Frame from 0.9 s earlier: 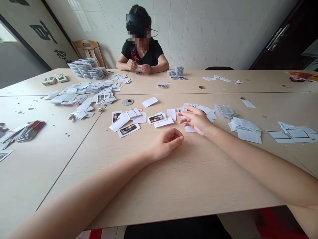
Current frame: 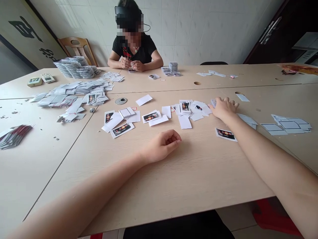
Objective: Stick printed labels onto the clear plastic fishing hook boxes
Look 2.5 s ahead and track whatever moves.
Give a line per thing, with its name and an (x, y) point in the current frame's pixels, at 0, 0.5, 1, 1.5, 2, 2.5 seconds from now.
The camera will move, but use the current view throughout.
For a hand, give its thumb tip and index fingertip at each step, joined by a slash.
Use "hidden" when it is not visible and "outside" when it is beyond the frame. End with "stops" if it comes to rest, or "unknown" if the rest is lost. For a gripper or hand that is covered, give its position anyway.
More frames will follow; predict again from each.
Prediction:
clear box of yellow hooks: (214, 103) (217, 101) (195, 105) (195, 106) (170, 137) (172, 130)
left hand: (181, 143)/(180, 145) (182, 146)/(181, 146) (162, 123)/(161, 121) (134, 110)/(132, 104) (132, 105)/(131, 96) (153, 117)/(142, 110)
right hand: (209, 104)/(217, 102) (211, 104)/(220, 100) (190, 106)/(193, 95) (191, 108)/(193, 97) (168, 149)/(159, 134) (169, 141)/(170, 110)

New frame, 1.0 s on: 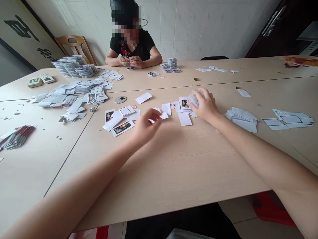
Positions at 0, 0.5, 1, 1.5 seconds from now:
clear box of yellow hooks: (194, 101) (194, 102) (169, 134) (171, 127)
left hand: (161, 120)/(161, 118) (133, 108)/(131, 102) (131, 104)/(129, 94) (152, 114)/(141, 107)
right hand: (190, 103)/(192, 92) (191, 105)/(192, 94) (168, 146)/(159, 132) (169, 138)/(169, 107)

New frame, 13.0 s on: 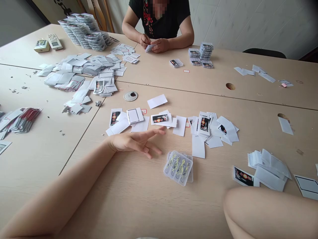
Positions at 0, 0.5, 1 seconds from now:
black printed label on white backing: (160, 119) (159, 109) (157, 111)
left hand: (147, 154)/(166, 133) (148, 131)/(153, 108) (155, 142)/(162, 142)

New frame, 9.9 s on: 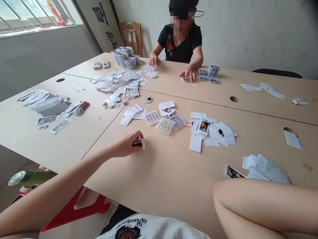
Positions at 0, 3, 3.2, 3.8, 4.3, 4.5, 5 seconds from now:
black printed label on white backing: (139, 143) (169, 121) (171, 117) (175, 117) (173, 113) stops
left hand: (142, 147)/(141, 142) (166, 119)/(169, 108) (168, 119)/(168, 106) (167, 114)/(168, 108) (162, 116)/(167, 112) (164, 114)/(167, 111) (172, 120)/(173, 118)

